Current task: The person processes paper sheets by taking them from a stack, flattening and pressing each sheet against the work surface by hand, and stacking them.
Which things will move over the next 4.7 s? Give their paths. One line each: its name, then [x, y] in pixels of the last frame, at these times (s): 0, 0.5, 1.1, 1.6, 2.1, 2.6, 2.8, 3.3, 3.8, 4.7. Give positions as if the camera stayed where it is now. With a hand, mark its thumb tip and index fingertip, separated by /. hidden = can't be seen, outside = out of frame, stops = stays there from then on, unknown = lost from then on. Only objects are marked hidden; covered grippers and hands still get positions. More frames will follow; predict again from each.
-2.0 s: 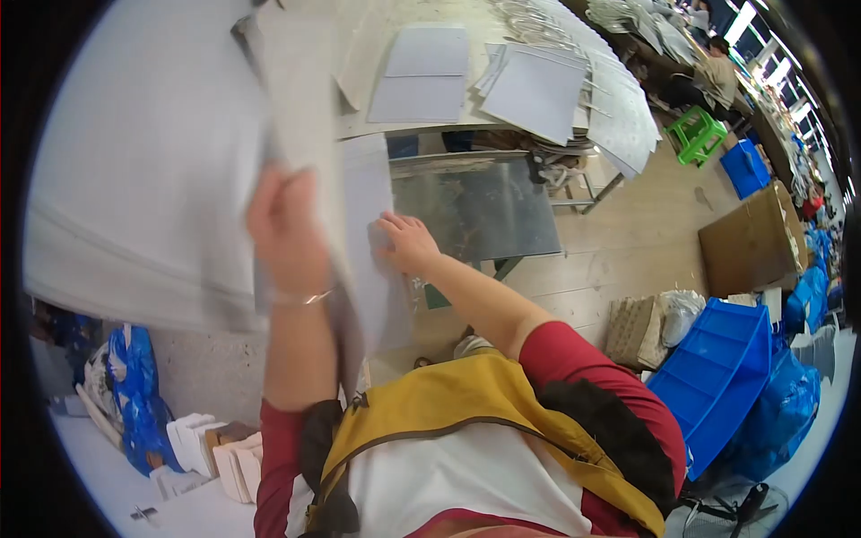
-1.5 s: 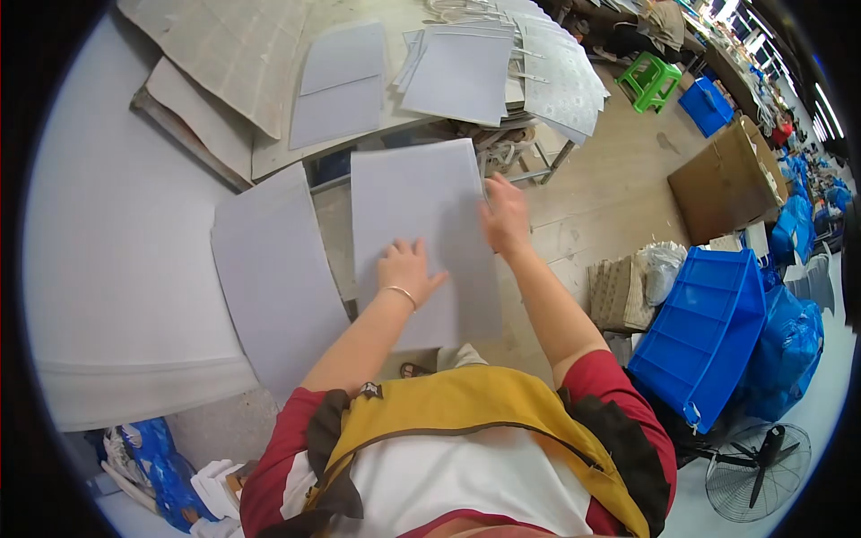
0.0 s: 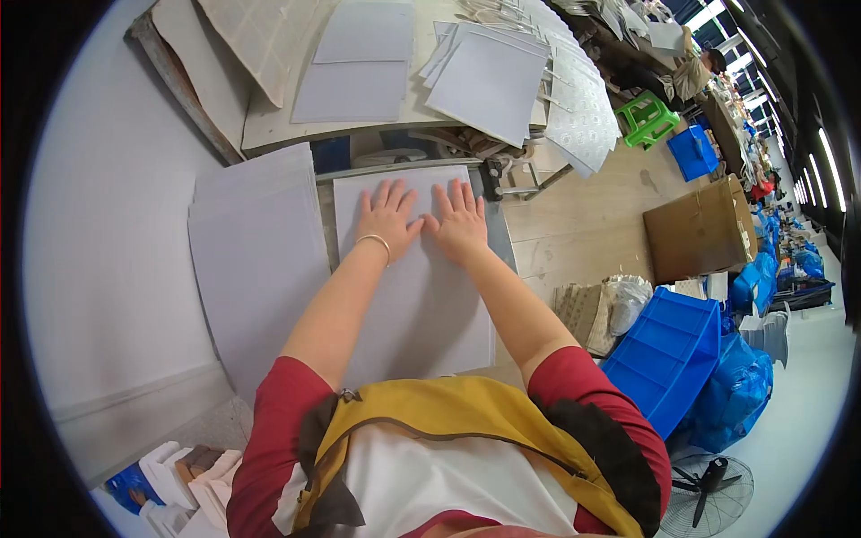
white paper sheet: [414, 269] [410, 270] [412, 277] [408, 276] [413, 273] [413, 288] [412, 284] [413, 279] [478, 266] [424, 274]
left hand: [419, 223]/[411, 191] [390, 222]/[364, 187] [386, 218]/[359, 184] [388, 223]/[361, 194] [383, 223]/[359, 193] [396, 229]/[372, 188] [397, 233]/[369, 193] [396, 231]/[367, 191] [400, 237]/[387, 241] [398, 236]/[381, 203]
right hand: [426, 217]/[440, 185] [419, 215]/[437, 183] [419, 212]/[435, 181] [420, 213]/[436, 182] [421, 211]/[436, 181] [422, 230]/[437, 198] [409, 228]/[422, 197] [448, 217]/[470, 188] [551, 278]/[552, 268] [404, 237]/[417, 199]

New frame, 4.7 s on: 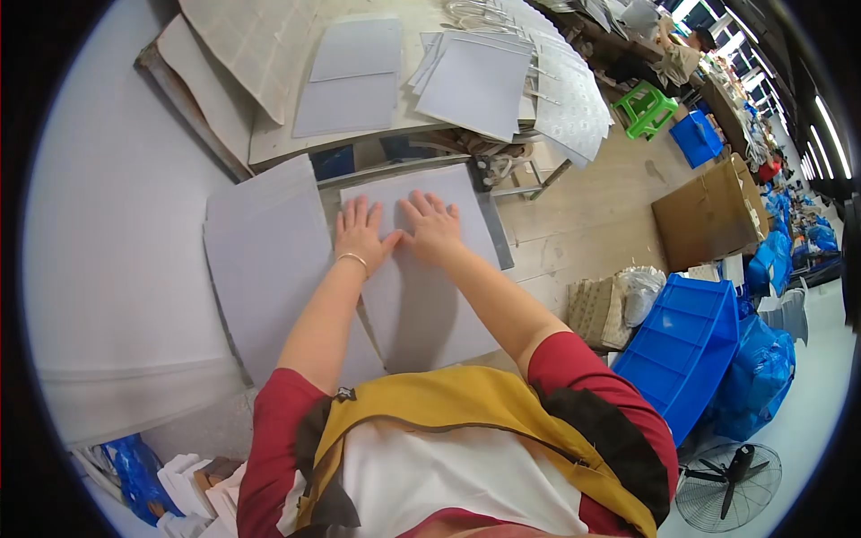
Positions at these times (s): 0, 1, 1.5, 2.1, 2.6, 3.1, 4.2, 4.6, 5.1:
white paper sheet: [421, 266] [410, 268] [415, 267] [415, 270] [409, 269] [413, 272] [455, 221] [498, 101] [481, 83]
right hand: [399, 231]/[410, 197] [407, 206]/[425, 174] [408, 206]/[428, 174] [408, 206]/[428, 175] [409, 208]/[429, 178] [422, 225]/[439, 192] [503, 274]/[502, 264] [549, 134]/[550, 135] [404, 113]/[407, 113]

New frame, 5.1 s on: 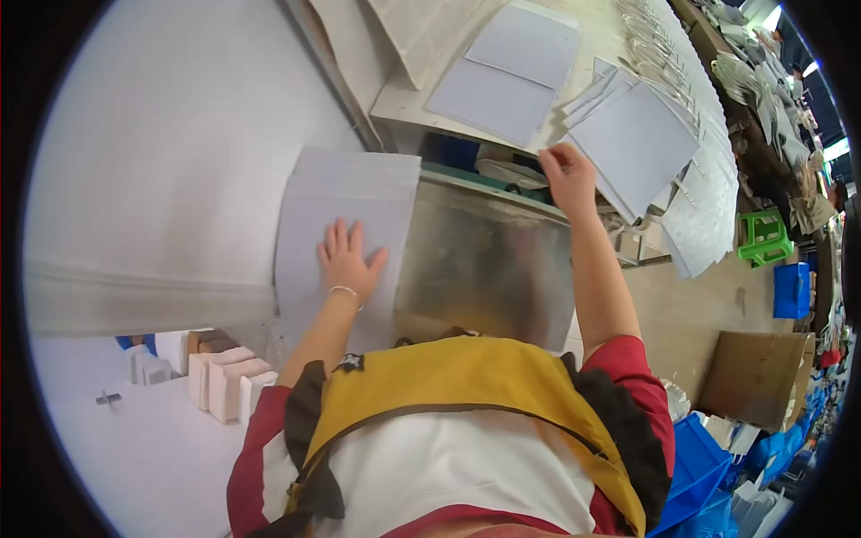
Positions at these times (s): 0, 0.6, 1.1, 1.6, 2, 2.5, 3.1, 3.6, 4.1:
white paper sheet: [344, 256] [344, 256] [344, 256] [344, 256] [332, 274] [341, 274] [338, 266] [332, 280] [171, 315]
right hand: [541, 155]/[545, 154] outside unknown

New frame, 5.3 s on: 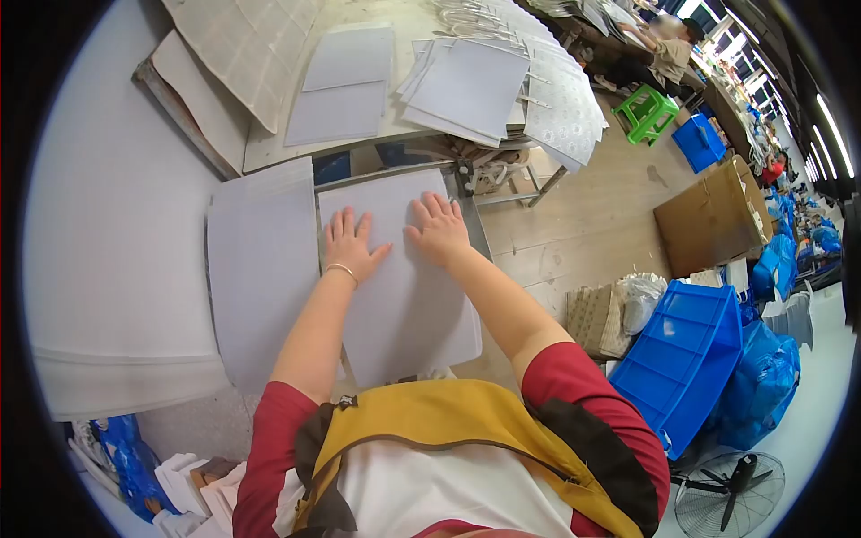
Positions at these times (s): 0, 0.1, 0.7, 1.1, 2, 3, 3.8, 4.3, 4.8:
left hand: [385, 245]/[363, 212] [385, 243]/[362, 210] [381, 229]/[354, 197] [381, 231]/[350, 196] [378, 229]/[347, 197] [361, 234]/[343, 202] [363, 223]/[339, 186] [356, 231]/[332, 203] [357, 230]/[332, 203]
right hand: [409, 230]/[418, 201] [409, 226]/[419, 199] [408, 216]/[413, 188] [408, 215]/[414, 187] [408, 217]/[417, 187] [408, 215]/[417, 187] [409, 226]/[416, 195] [404, 225]/[414, 196] [417, 203]/[428, 175]

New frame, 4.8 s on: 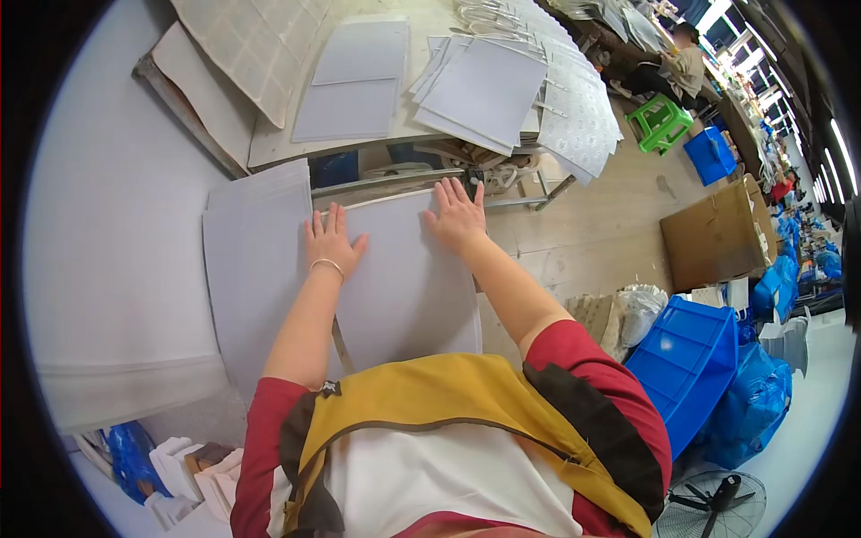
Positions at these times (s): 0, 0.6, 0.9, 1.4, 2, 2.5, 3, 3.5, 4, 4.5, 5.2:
white paper sheet: [404, 286] [420, 287] [458, 265] [404, 295] [405, 289] [408, 279] [410, 281] [404, 279] stops
left hand: [362, 237]/[338, 207] [368, 240]/[339, 223] [395, 336]/[386, 338] [331, 412]/[340, 412] [391, 246]/[372, 212] [391, 231]/[369, 203] [383, 201]/[374, 193] [377, 191]/[372, 193] [349, 357]/[345, 355] [389, 244]/[375, 210] [388, 232]/[367, 198]
right hand: [425, 213]/[438, 183] [485, 308]/[504, 274] [527, 213]/[530, 207] [387, 245]/[391, 210] [414, 230]/[432, 199] [409, 217]/[421, 186] [407, 228]/[420, 197] stops

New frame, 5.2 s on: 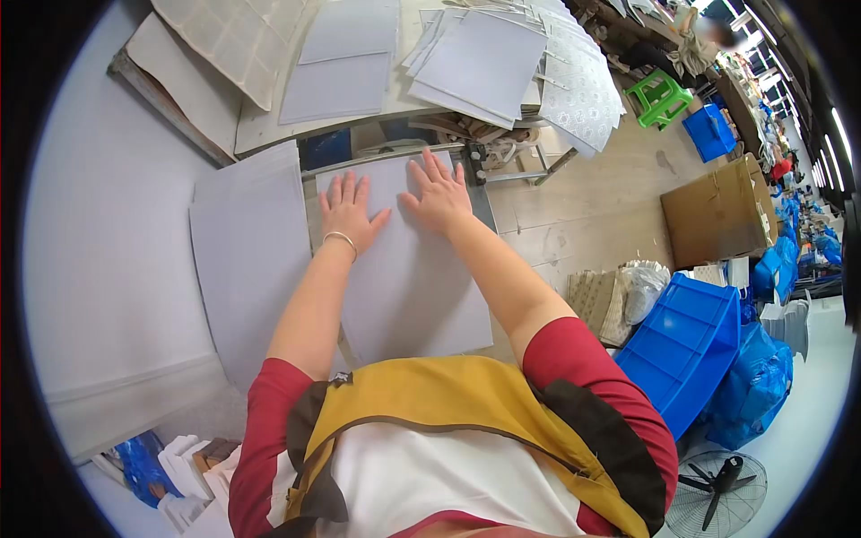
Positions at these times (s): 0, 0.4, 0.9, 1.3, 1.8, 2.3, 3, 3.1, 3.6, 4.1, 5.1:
left hand: [385, 212]/[361, 177] [385, 211]/[361, 177] [379, 210]/[352, 176] [359, 196]/[334, 168] [360, 216]/[327, 184] [355, 206]/[323, 181] [341, 224]/[323, 195] [340, 224]/[322, 198] [340, 218]/[316, 182] [377, 218]/[347, 183] [364, 229]/[323, 199]

